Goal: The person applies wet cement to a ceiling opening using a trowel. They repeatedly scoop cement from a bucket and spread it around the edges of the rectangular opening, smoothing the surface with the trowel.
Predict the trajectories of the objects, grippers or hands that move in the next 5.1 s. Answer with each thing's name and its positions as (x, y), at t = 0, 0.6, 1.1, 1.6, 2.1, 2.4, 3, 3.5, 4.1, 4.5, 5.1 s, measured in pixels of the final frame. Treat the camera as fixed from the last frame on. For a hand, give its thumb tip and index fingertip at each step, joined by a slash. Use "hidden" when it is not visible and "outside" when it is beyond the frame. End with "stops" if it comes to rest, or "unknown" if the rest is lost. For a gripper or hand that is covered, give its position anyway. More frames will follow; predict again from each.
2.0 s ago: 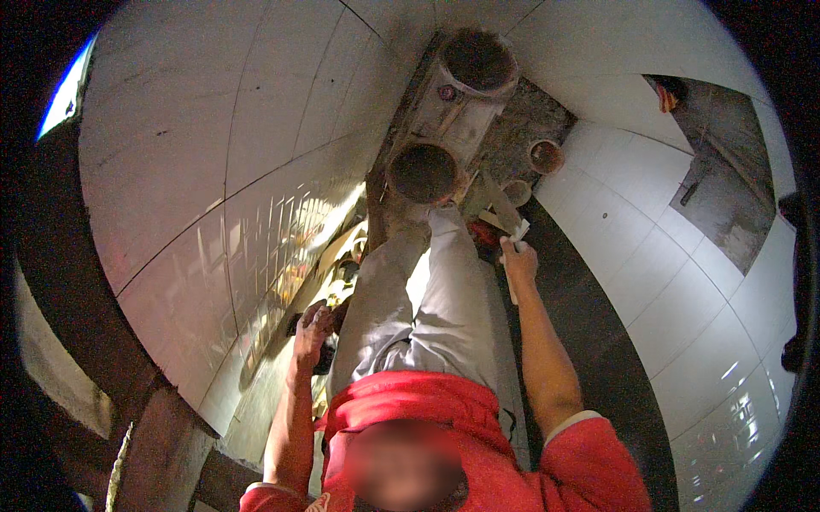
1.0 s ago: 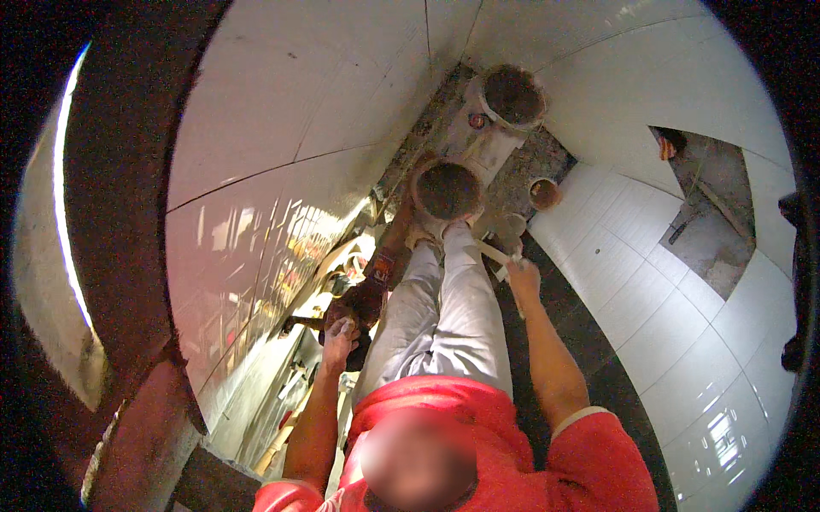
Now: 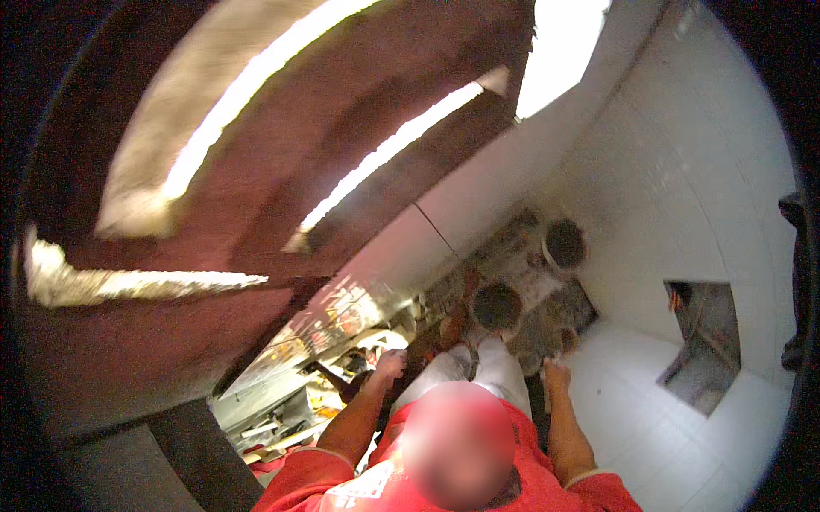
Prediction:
metal masonry trowel: (555, 351) (561, 338) (564, 314) (554, 330) (514, 317) (500, 316) (498, 322) (509, 315) (507, 313) (499, 316) (521, 302)
left hand: (405, 351)/(406, 352) (412, 311)/(416, 313) (378, 300)/(378, 287) (340, 306)/(336, 281) (404, 345)/(401, 346) (395, 366)/(391, 367) (393, 356)/(389, 358) (396, 356)/(392, 359) (398, 357)/(395, 360) (395, 359)/(390, 362) (391, 352)/(390, 351)
right hand: (540, 370)/(548, 362) (553, 341)/(566, 346) (555, 326)/(568, 336) (542, 340)/(553, 337) (511, 332)/(515, 336) (495, 331)/(499, 326) (499, 331)/(501, 331) (512, 325)/(517, 325) (509, 323)/(516, 326) (504, 322)/(509, 320) (536, 319)/(546, 315)

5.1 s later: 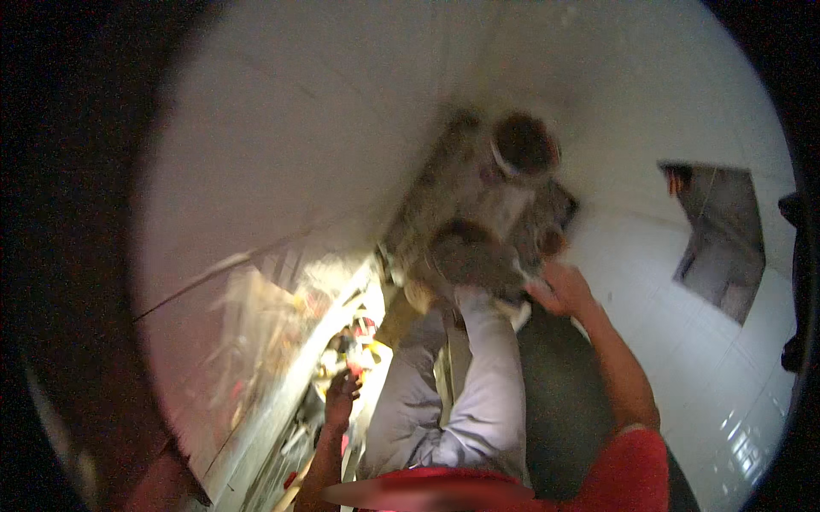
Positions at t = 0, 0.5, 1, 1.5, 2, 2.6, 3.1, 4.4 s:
metal masonry trowel: (500, 269) (723, 298) hidden hidden hidden hidden hidden hidden
left hand: (352, 380)/(352, 374) (328, 349)/(322, 328) (286, 310)/(258, 262) (267, 429)/(245, 393) (239, 499)/(210, 451) outside/(232, 477) outside/(248, 478) (213, 492)/(199, 454)
right hand: (528, 291)/(540, 277) (763, 393)/(792, 342) unknown

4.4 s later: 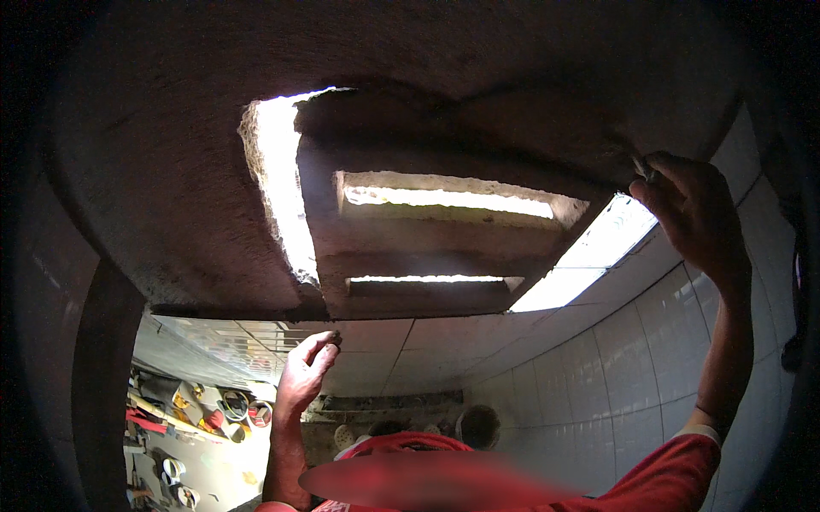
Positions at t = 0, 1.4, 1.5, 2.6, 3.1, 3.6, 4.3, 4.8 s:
metal masonry trowel: (602, 143) (639, 156) (641, 155) (614, 141) (627, 142) (590, 144) (629, 155) (655, 167)
right hand: (641, 194)/(648, 171) (675, 189)/(675, 179) (677, 188)/(677, 178) (648, 183)/(648, 165) (663, 185)/(666, 164) (623, 181)/(629, 159) (661, 193)/(662, 181) (680, 194)/(679, 179)

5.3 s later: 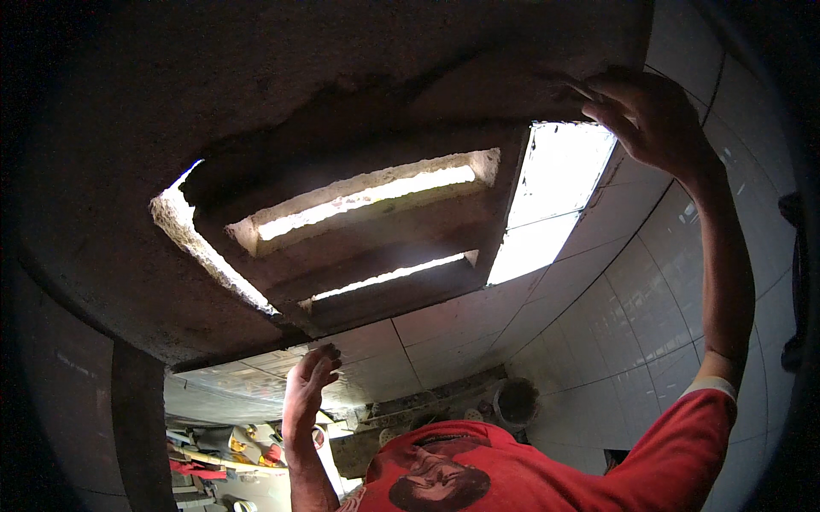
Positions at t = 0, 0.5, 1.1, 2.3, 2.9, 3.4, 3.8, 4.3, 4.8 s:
metal masonry trowel: (548, 84) (566, 93) (546, 104) (596, 87) (614, 84) (621, 87) (660, 76) (657, 106) (669, 92)
left hand: (327, 360)/(331, 349) (322, 359)/(328, 349) (324, 361)/(330, 350) (330, 362)/(337, 352) (330, 361)/(336, 351) (340, 356)/(344, 346) (341, 360)/(344, 349) (350, 351)/(355, 344) (350, 349)/(357, 341)
right hand: (594, 111)/(590, 88) (615, 122)/(608, 100) (599, 134)/(589, 106) (634, 120)/(626, 95) (653, 108)/(648, 91) (656, 117)/(657, 100) (702, 122)/(703, 110) (698, 135)/(704, 127) (715, 117)/(718, 106)

